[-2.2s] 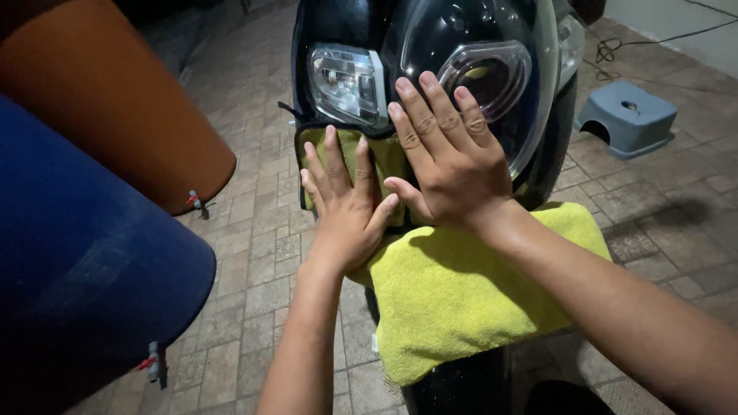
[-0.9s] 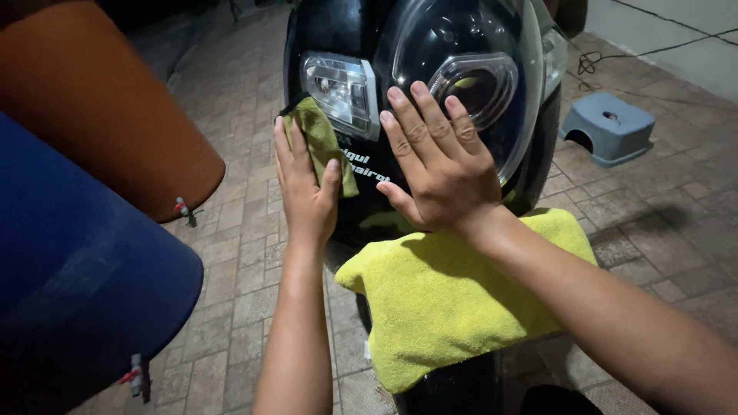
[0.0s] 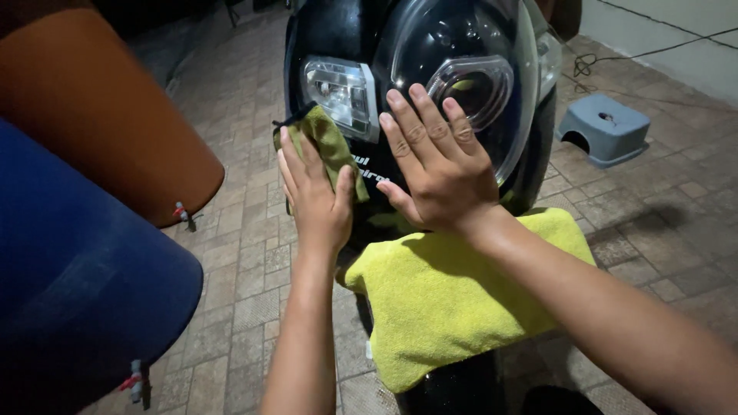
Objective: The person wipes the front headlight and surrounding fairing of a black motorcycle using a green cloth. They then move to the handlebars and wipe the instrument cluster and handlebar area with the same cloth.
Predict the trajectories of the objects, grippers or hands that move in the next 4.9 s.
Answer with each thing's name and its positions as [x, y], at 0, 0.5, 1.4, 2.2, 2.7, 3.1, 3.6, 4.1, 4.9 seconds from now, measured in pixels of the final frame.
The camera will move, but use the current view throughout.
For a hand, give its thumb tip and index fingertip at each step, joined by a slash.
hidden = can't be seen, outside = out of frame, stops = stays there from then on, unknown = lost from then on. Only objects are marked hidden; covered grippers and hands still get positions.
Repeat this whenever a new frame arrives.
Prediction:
olive green cloth with black trim: [321, 156] [337, 173] [334, 193] [348, 190] [351, 196] [364, 172] [401, 49] outside outside
left hand: [345, 167]/[302, 131] [382, 194]/[352, 146] [374, 216]/[347, 170] [349, 199]/[350, 156] [317, 188]/[318, 161] [325, 170]/[321, 150] [348, 43]/[339, 7] outside outside
right hand: [371, 180]/[383, 114] [369, 181]/[383, 116] [371, 184]/[382, 121] [374, 178]/[381, 134] [386, 166]/[382, 151] [407, 142]/[409, 128] [462, 46]/[454, 22] outside outside

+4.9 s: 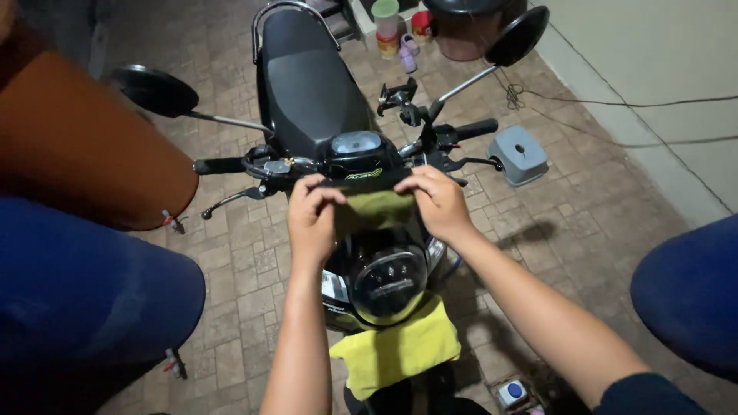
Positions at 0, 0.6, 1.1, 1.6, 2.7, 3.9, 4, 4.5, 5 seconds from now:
olive green cloth with black trim: [374, 207] [377, 164] [375, 160] [374, 169] [377, 159] [373, 172] [372, 171] [377, 164] [375, 166]
left hand: [329, 203]/[339, 202] [381, 184]/[375, 159] [373, 167]/[369, 143] [375, 189]/[370, 160] [372, 167]/[368, 147] [373, 195]/[365, 166] [374, 195]/[366, 166] [376, 175]/[370, 152] [376, 178]/[370, 154]
right hand: [418, 187]/[400, 191] [382, 191]/[377, 162] [381, 179]/[373, 146] [382, 194]/[374, 161] [379, 178]/[373, 148] [379, 200]/[374, 169] [379, 198]/[374, 168] [386, 185]/[378, 154] [386, 187]/[379, 157]

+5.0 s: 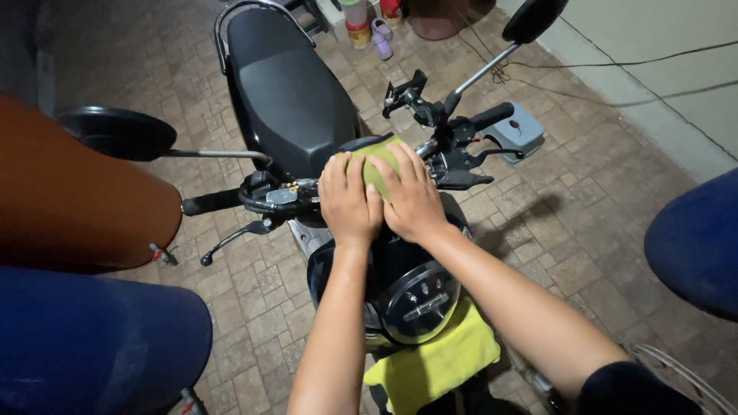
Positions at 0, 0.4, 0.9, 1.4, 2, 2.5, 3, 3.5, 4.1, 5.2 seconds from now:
left hand: [371, 183]/[362, 156] [368, 181]/[359, 152] [365, 170]/[361, 149] [374, 198]/[363, 166] [355, 162]/[354, 142] [370, 197]/[358, 168] [357, 167]/[350, 144] [361, 186]/[350, 157] [362, 195]/[345, 165] [363, 187]/[344, 155]
right hand: [382, 190]/[372, 158] [377, 186]/[368, 154] [375, 184]/[367, 148] [378, 203]/[373, 168] [372, 169]/[364, 144] [378, 200]/[374, 167] [371, 176]/[366, 145] [372, 191]/[368, 157] [373, 200]/[367, 166] [370, 196]/[365, 160]

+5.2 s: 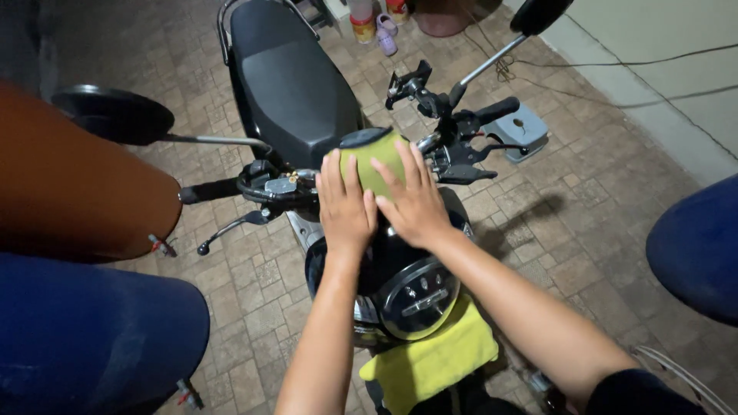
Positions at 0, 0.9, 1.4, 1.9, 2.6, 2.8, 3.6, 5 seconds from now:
olive green cloth with black trim: [370, 163] [375, 168] [376, 165] [382, 174] [401, 267] [403, 260] [384, 235] [409, 247]
left hand: [370, 191]/[352, 157] [382, 199]/[369, 166] [381, 193]/[368, 162] [360, 179]/[340, 145] [365, 272]/[355, 241] [363, 263]/[351, 237] [401, 265]/[391, 229] [433, 275]/[412, 246]
right hand: [377, 199]/[373, 162] [389, 201]/[388, 164] [389, 202]/[388, 158] [405, 160]/[402, 120] [433, 239]/[433, 236] [432, 232]/[425, 234] [391, 244]/[400, 213] [413, 267]/[413, 228]

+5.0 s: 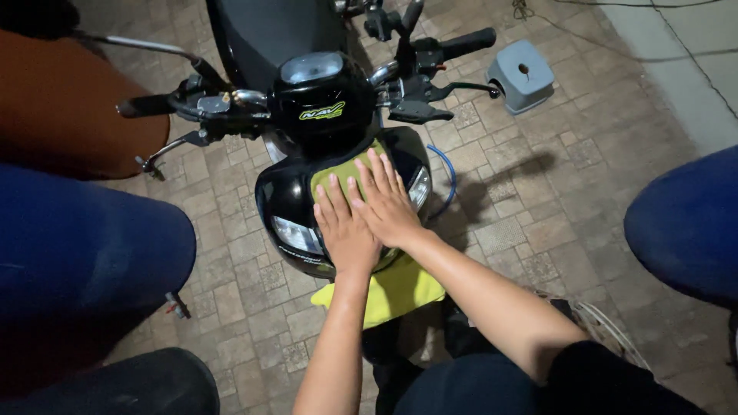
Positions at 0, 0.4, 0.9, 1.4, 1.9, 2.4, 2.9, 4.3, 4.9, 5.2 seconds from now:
olive green cloth with black trim: [351, 181] [370, 173] [376, 168] [405, 158] [404, 166] [415, 157] [409, 160] [411, 155] [420, 156] [414, 159]
left hand: [372, 211]/[352, 180] [393, 201]/[376, 169] [354, 194]/[350, 158] [382, 171]/[368, 142] [385, 167]/[376, 140] stops
right hand: [353, 202]/[357, 163] [382, 182]/[380, 151] [364, 172]/[381, 143] [391, 158]/[402, 136] [392, 164]/[405, 137] [402, 145]/[410, 160] [392, 161]/[404, 131] [397, 160]/[409, 141] [408, 148]/[413, 160] [394, 166]/[408, 139]

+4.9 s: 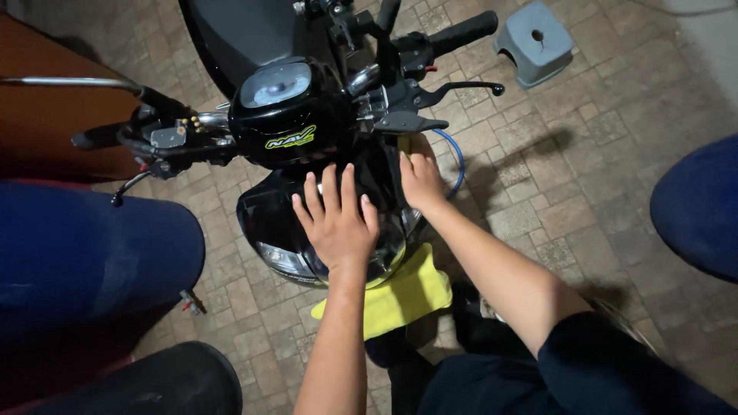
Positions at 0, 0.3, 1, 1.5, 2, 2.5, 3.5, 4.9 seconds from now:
olive green cloth with black trim: [413, 161] [403, 173] [412, 163] [403, 174] [402, 167] [409, 164] [414, 161] [407, 166]
right hand: [398, 155]/[407, 165] [381, 182]/[396, 150] [395, 168]/[408, 149] [379, 189]/[389, 149] [386, 181]/[398, 150] [394, 176]/[408, 139] [404, 165]/[411, 153] [395, 172]/[392, 148]

